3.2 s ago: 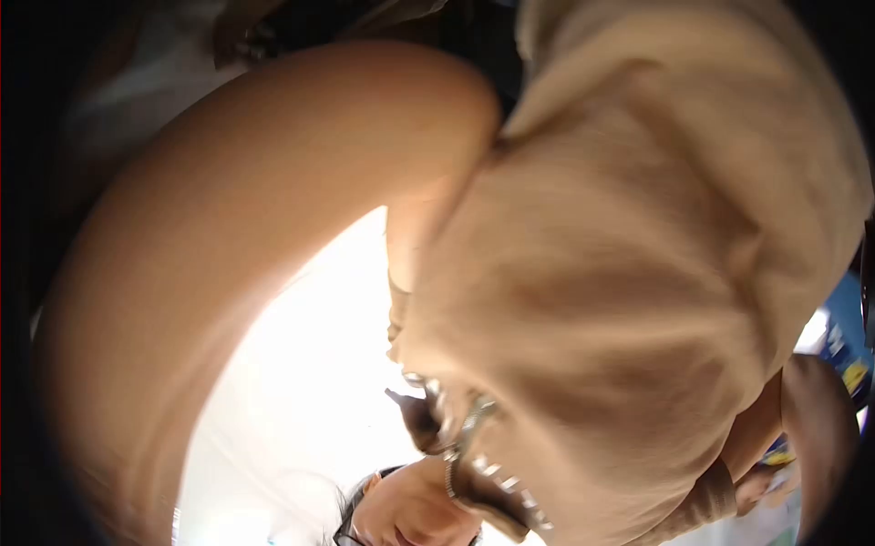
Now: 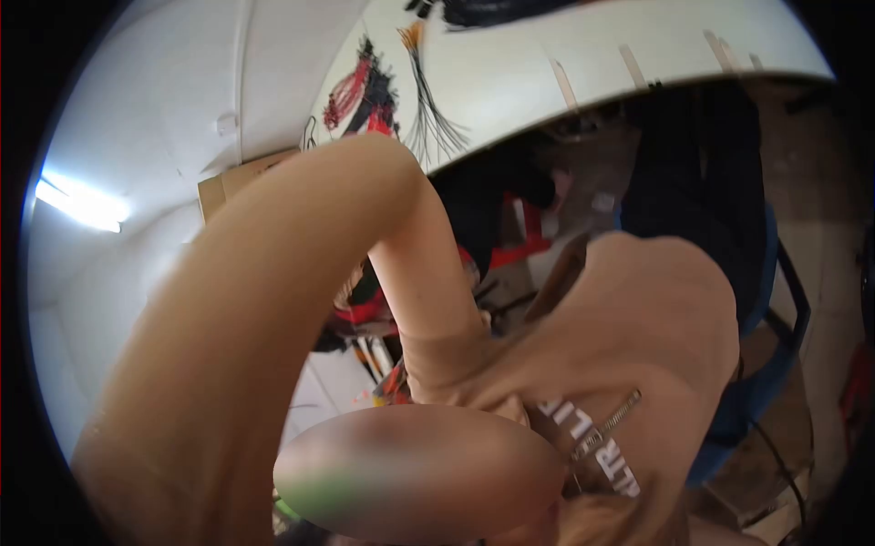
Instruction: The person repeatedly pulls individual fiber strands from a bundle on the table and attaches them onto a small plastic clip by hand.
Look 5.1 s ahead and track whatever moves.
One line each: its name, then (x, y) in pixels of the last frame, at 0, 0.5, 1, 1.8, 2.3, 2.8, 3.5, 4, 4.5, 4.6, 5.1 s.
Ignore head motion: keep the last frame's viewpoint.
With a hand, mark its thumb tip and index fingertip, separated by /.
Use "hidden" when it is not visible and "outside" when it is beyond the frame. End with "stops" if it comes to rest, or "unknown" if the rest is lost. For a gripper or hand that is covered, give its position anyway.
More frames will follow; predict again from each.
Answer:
right hand: (661, 511)/(659, 516) (742, 428)/(747, 433) unknown

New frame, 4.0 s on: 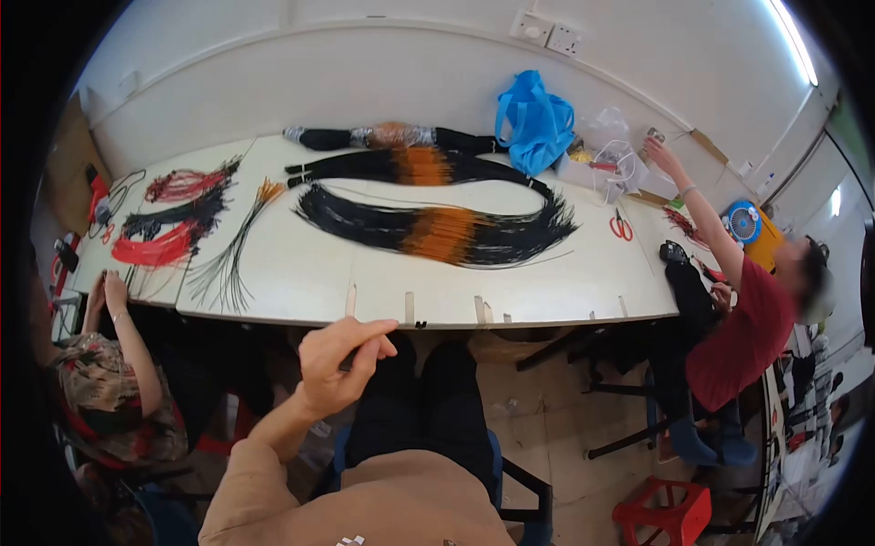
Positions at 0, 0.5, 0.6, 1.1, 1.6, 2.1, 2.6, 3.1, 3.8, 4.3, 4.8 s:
left hand: (375, 343)/(393, 325) (385, 314)/(418, 308) (370, 318)/(414, 319) (364, 375)/(354, 369) (392, 380)/(368, 365) (377, 383)/(386, 365) outside unknown
right hand: (664, 518)/(683, 494) (690, 459)/(701, 437) (667, 387)/(671, 371) (450, 407)/(460, 382) (440, 416)/(455, 387) (676, 439)/(670, 414) unknown

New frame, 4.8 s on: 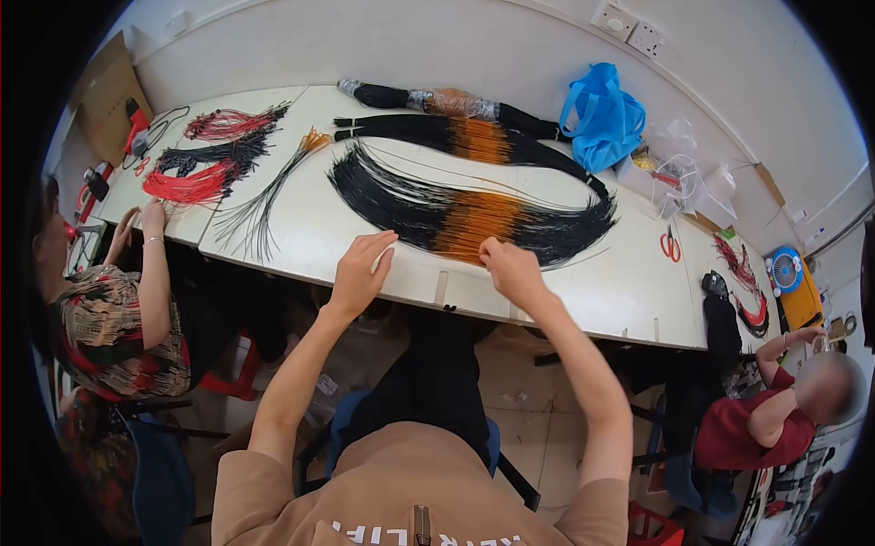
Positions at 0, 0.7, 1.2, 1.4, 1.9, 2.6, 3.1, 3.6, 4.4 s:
black strand with orange middle: (481, 263) (465, 281) (472, 293) (456, 297) (454, 297) (467, 297) (451, 303) (451, 306) (450, 310)
left hand: (390, 256)/(395, 239) (400, 254)/(409, 239) (445, 299)/(445, 299) (442, 301)/(443, 299) (440, 293)/(442, 290) (437, 294)/(440, 292) (439, 304)/(444, 301) unknown
right hand: (492, 254)/(493, 249) (501, 290)/(500, 288) (507, 288)/(503, 281) (480, 298)/(478, 292) (472, 301)/(472, 298) (496, 306)/(495, 300) (467, 307)/(465, 304) unknown

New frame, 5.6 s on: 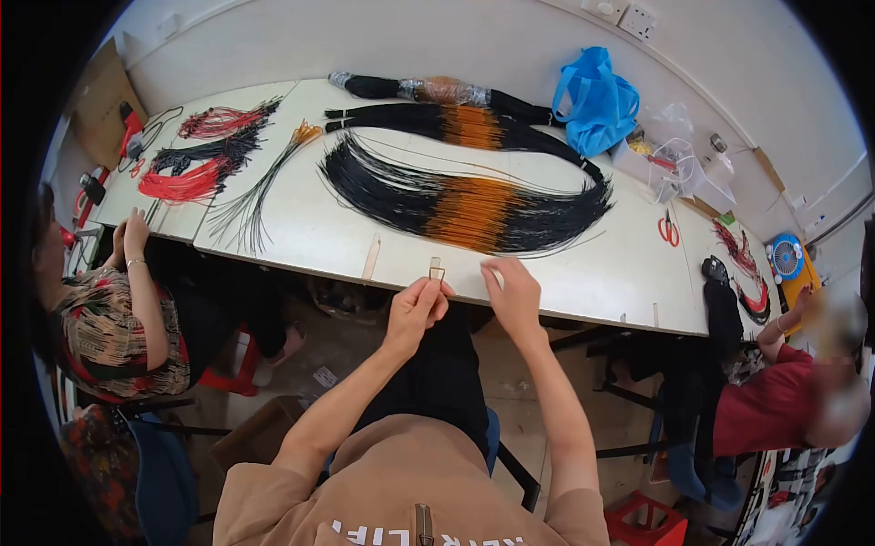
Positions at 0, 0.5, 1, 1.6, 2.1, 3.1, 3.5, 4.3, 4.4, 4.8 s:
black strand with orange middle: (437, 270) (361, 249) (358, 208) (411, 263) (427, 268) (430, 283) (428, 312) (420, 283) (428, 288) (402, 276)
black strand with orange middle: hidden (474, 243) (437, 271) (436, 281) (439, 285) (444, 292) (443, 296) (444, 295) (442, 294) (418, 268)
left hand: (436, 288)/(452, 291) (379, 265)/(399, 273) (377, 235)/(389, 234) (410, 288)/(408, 287) (420, 283)/(420, 275) (422, 300)/(421, 297) (435, 332)/(435, 338) (440, 305)/(453, 310) (444, 307)/(456, 313) (422, 281)/(432, 292)
right hand: (486, 270)/(486, 268) (491, 223)/(489, 221) (469, 271)/(466, 267) (464, 283)/(466, 285) (458, 288)/(459, 288) (459, 298)/(457, 295) (444, 322)/(436, 323) (443, 344)/(439, 346) (443, 345)/(439, 348) (480, 235)/(481, 230)

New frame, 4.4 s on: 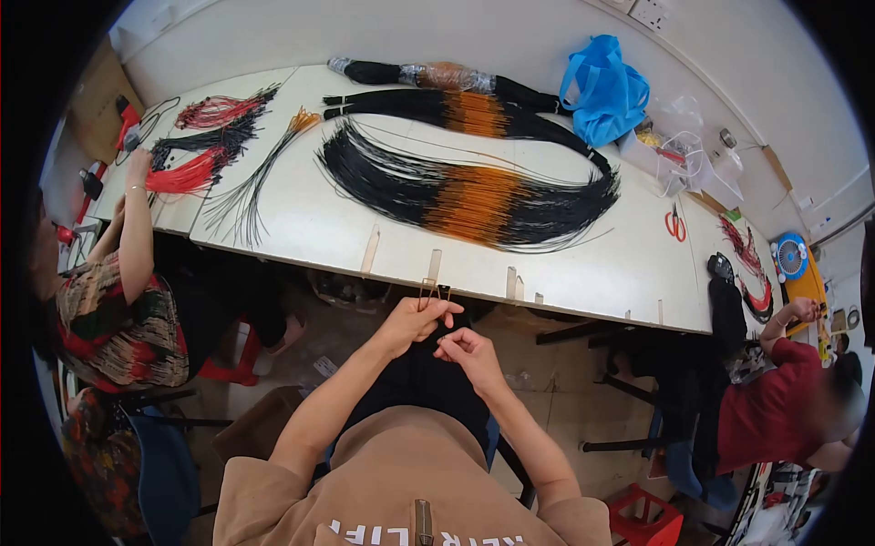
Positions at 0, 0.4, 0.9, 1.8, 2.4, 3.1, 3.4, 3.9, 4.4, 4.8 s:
black strand with orange middle: (428, 283) (400, 273) (288, 233) (413, 243) (404, 252) (404, 249) (421, 267) (397, 261) (397, 262) (429, 277)
black strand with orange middle: (443, 289) (417, 264) (314, 207) (427, 248) (418, 257) (417, 254) (434, 271) (410, 268) (410, 270) (437, 281)
black strand with orange middle: hidden (472, 228) (580, 149) (458, 268) (448, 274) (427, 280) (441, 282) (430, 282) (432, 284) (445, 287)
left hand: (444, 303)/(457, 309) (421, 278)/(432, 290) (323, 225)/(341, 234) (425, 270)/(418, 271) (414, 277)/(405, 279) (413, 275)/(407, 274) (424, 282)/(420, 278) (399, 283)/(395, 281) (399, 286)/(395, 284) (421, 289)/(424, 281)
right hand: (443, 342)/(439, 344) (483, 229)/(484, 224) (576, 128)/(576, 122) (491, 280)/(490, 279) (506, 284)/(505, 287) (458, 286)/(456, 281) stops

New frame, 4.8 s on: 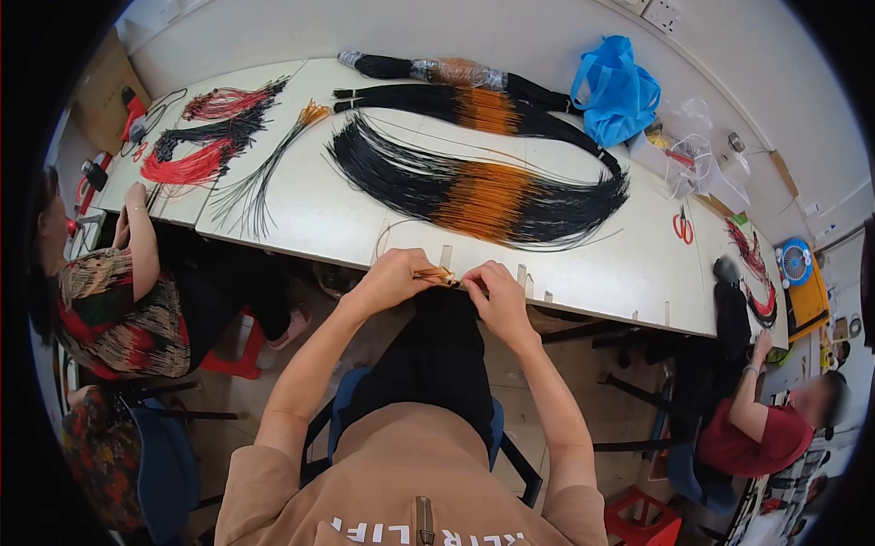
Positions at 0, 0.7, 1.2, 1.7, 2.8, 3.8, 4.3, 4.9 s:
black strand with orange middle: (439, 272) (432, 276) (434, 293) (403, 283) (416, 254) (439, 249) (436, 244) (444, 245)
black strand with orange middle: (447, 276) (441, 280) (445, 297) (416, 285) (440, 261) (451, 258) stops
black strand with orange middle: (455, 283) (452, 283) (453, 286) (452, 286) (444, 265) (453, 268) stops
left hand: (431, 284)/(434, 276) (428, 286)/(433, 279) (440, 315)/(438, 316) (428, 307)/(434, 313) (442, 278)/(455, 289) (448, 287)/(443, 294) (447, 281)/(442, 288) (445, 281)/(445, 286)
right hand: (468, 283)/(470, 282) (466, 282)/(467, 280) (460, 300)/(461, 300) (451, 332)/(446, 331) (451, 300)/(448, 298) (498, 283)/(497, 280) (501, 284)/(501, 285) (482, 278)/(481, 278)

